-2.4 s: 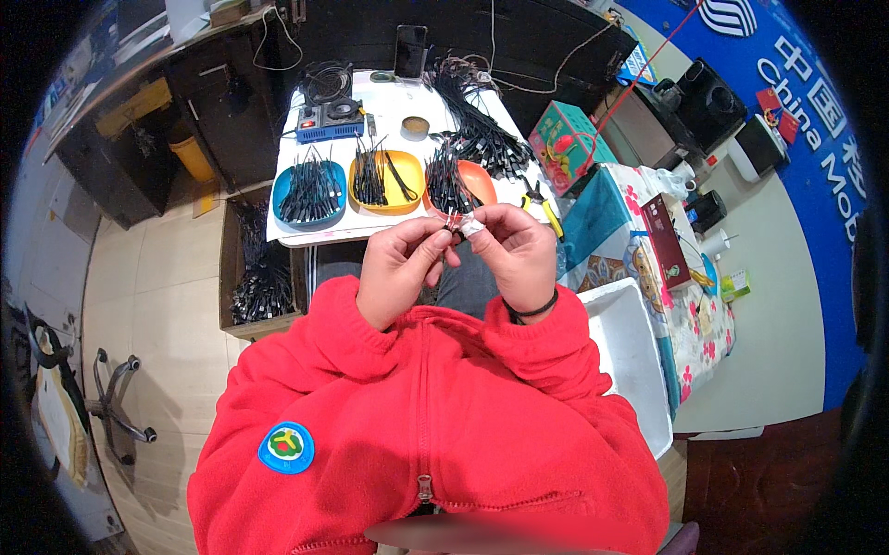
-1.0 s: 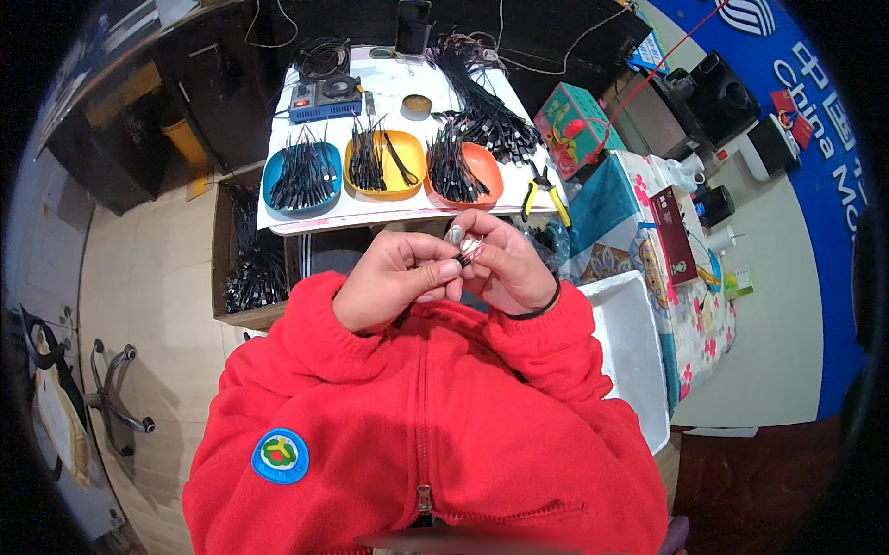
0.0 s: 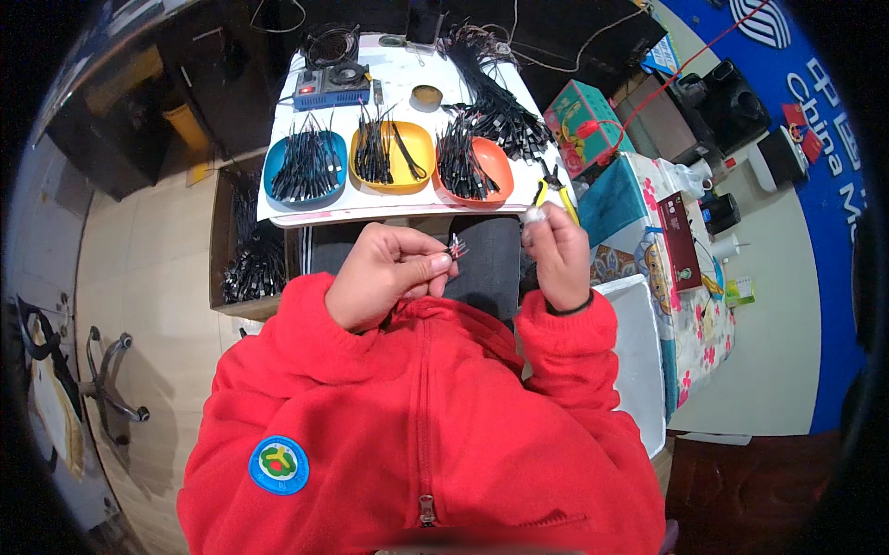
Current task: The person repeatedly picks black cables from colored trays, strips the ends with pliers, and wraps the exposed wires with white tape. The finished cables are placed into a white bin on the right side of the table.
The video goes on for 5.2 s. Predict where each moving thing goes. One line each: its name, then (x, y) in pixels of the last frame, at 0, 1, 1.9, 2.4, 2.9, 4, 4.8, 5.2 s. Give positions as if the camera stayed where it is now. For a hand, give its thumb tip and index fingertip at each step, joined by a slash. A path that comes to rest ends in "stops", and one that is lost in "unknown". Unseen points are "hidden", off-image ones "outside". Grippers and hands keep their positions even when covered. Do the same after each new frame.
black cable bundle: (447, 251) (458, 268) (458, 276) (454, 286) (439, 275) (452, 281) (451, 300) (446, 274)
left hand: (452, 261)/(457, 272) (442, 281)/(451, 265) (452, 282)/(456, 282) (446, 291)/(454, 294) (434, 276)/(444, 272) (445, 288)/(455, 279) (441, 295)/(458, 293) (436, 277)/(451, 269)
right hand: (513, 224)/(512, 225) (479, 275)/(481, 263) (479, 278)/(484, 265) (477, 288)/(473, 271) (496, 270)/(493, 249) (474, 287)/(473, 268) (468, 300)/(473, 288) (460, 275)/(464, 261)

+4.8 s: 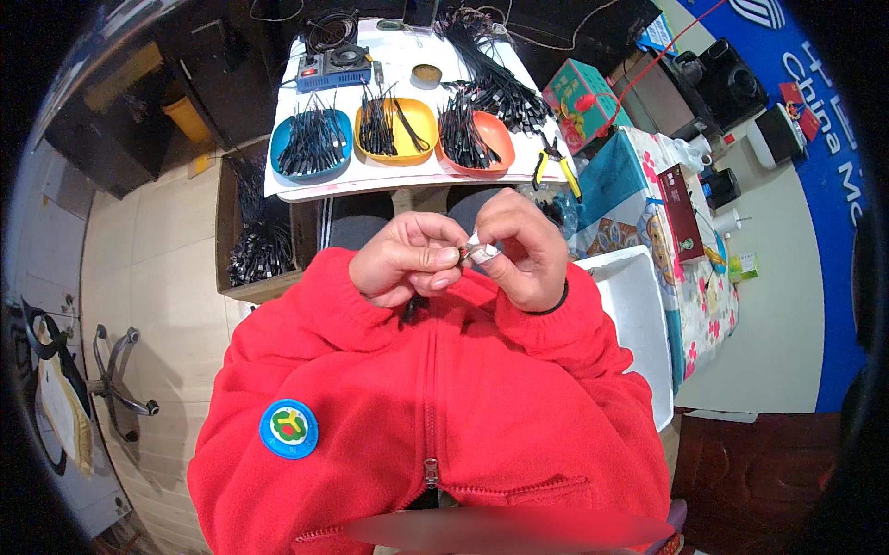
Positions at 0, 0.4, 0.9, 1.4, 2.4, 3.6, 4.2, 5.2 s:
black cable bundle: (458, 255) (453, 231) (439, 113) (381, 171) (383, 168) (323, 188) (371, 151) (577, 346)
left hand: (449, 251)/(465, 249) (443, 234)/(458, 227) (447, 86)/(449, 82) (419, 77)/(421, 76) (413, 72)/(416, 71) (325, 65)/(327, 63) (386, 37)/(389, 31) (344, 179)/(347, 172)
right hand: (476, 254)/(480, 242) (466, 231)/(470, 217) (430, 168)/(399, 147) (394, 184)/(355, 201) (394, 204)/(367, 194) (346, 223)/(321, 216) (399, 216)/(393, 180) (573, 338)/(578, 340)

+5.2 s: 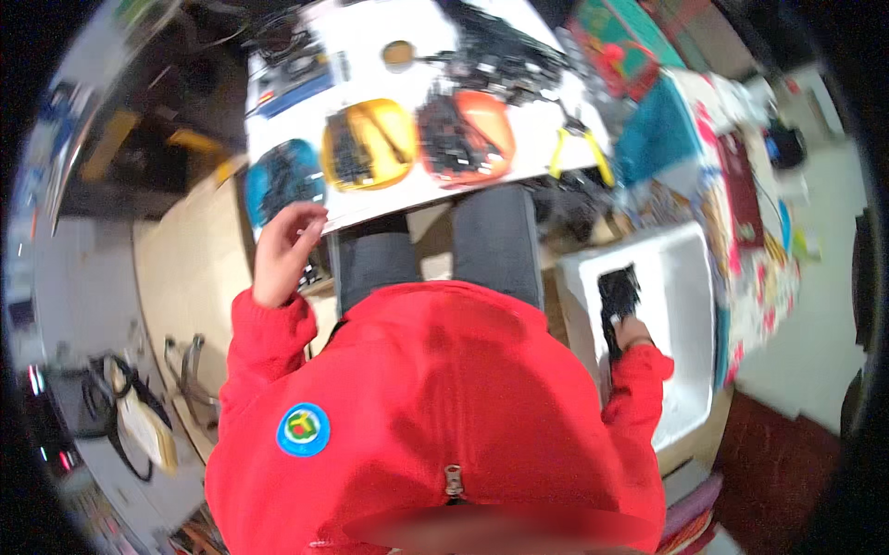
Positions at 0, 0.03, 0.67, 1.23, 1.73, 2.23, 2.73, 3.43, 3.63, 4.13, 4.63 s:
black cable bundle: hidden hidden hidden (382, 116) (348, 174) (362, 202) (386, 236) (367, 258) (358, 252) (360, 201) (369, 181)
left hand: (321, 224)/(323, 213) (310, 219)/(312, 209) (278, 175)/(274, 177) (250, 162)/(252, 160) (310, 162)/(324, 161) (349, 193)/(365, 189) (374, 230)/(389, 238) (350, 248)/(361, 267) (344, 241)/(356, 260) (351, 209)/(369, 198) (363, 186)/(377, 181)
right hand: (614, 322)/(621, 322) (619, 319)/(626, 321) (405, 153)/(414, 152) (382, 126)/(391, 127) (364, 197)/(368, 195) (387, 227)/(394, 218) (399, 222)/(396, 209) (389, 235)/(387, 221) (374, 225)/(372, 209) (377, 178)/(374, 170) (437, 137)/(441, 132)

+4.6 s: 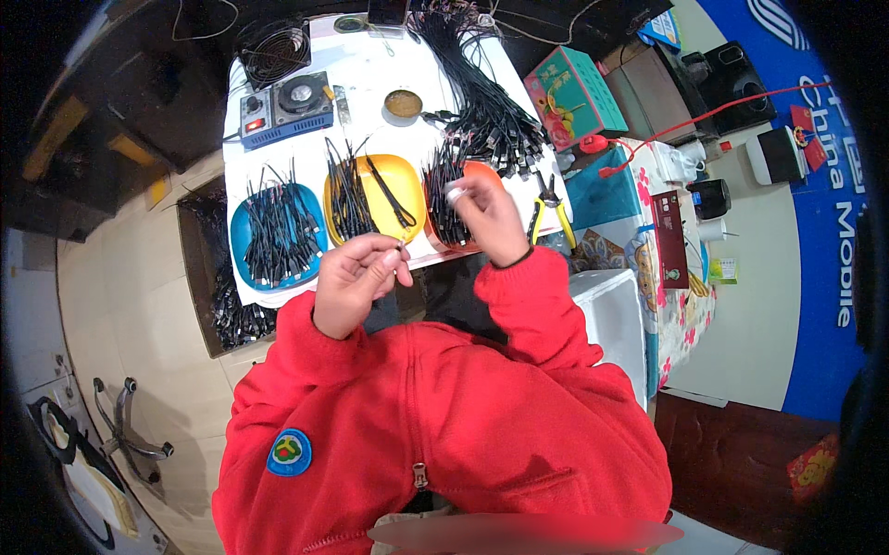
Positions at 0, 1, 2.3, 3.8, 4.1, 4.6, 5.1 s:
black cable bundle: (399, 251) (400, 253) (442, 249) (425, 238) (459, 249) (417, 276) (422, 273)
left hand: (394, 257)/(406, 251) (403, 235)/(414, 232) (436, 246)/(445, 246) (425, 242)/(438, 250) (465, 202)/(477, 208) (438, 228)/(453, 228) (421, 250)/(437, 240)
right hand: (447, 206)/(448, 199) (472, 184)/(476, 183) (456, 236)/(454, 229) (516, 146)/(523, 146) (506, 295)/(516, 291) (497, 253)/(488, 238) (481, 236)/(483, 226)

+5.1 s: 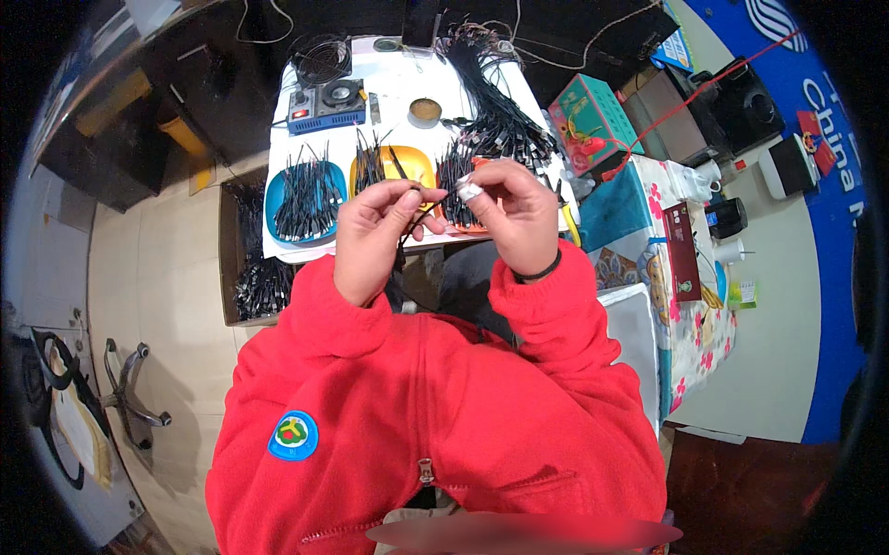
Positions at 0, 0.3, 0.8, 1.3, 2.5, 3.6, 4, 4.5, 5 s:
black cable bundle: (417, 219) (433, 212) (440, 214) (440, 218) (443, 231) (447, 272) (449, 265) (449, 273) (443, 275)
left hand: (417, 197)/(432, 193) (433, 212)/(446, 209) (434, 219)/(448, 223) (432, 221)/(444, 224) (437, 234)/(450, 240) (439, 275)/(444, 287) (439, 275)/(442, 266) (442, 281)/(443, 273) (440, 282)/(444, 284)
right hand: (470, 192)/(470, 181) (453, 204)/(455, 194) (463, 207)/(455, 202) (461, 211)/(456, 204) (453, 215)/(448, 208) (477, 274)/(469, 258) (467, 261)/(458, 261) (463, 275)/(461, 270) (461, 276)/(461, 260)

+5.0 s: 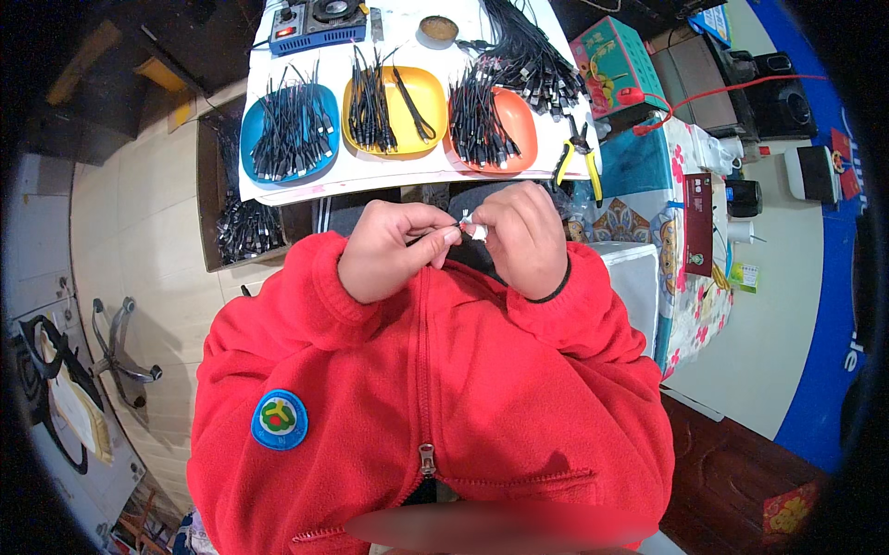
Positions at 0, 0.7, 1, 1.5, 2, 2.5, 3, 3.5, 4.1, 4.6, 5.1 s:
black cable bundle: (456, 228) (451, 239) (442, 233) (461, 246) (458, 245) (457, 250) (460, 244) (460, 227) (403, 160) (406, 147) (385, 144)
left hand: (452, 236)/(456, 237) (439, 239)/(449, 235) (432, 228)/(444, 224) (444, 246)/(455, 238) (447, 246)/(458, 241) (445, 244)/(457, 241) (450, 247)/(463, 241) (454, 224)/(469, 219) (432, 23)/(434, 22) (426, 30)/(432, 30) (394, 11)/(393, 8)
right hand: (477, 229)/(480, 212) (496, 234)/(496, 224) (489, 231)/(493, 202) (474, 239)/(467, 245) (477, 250)/(481, 239) (481, 246)/(483, 229) (475, 244)/(478, 231) (477, 226)/(464, 197) (449, 179)/(395, 192) (445, 171)/(403, 190) (431, 189)/(392, 207)

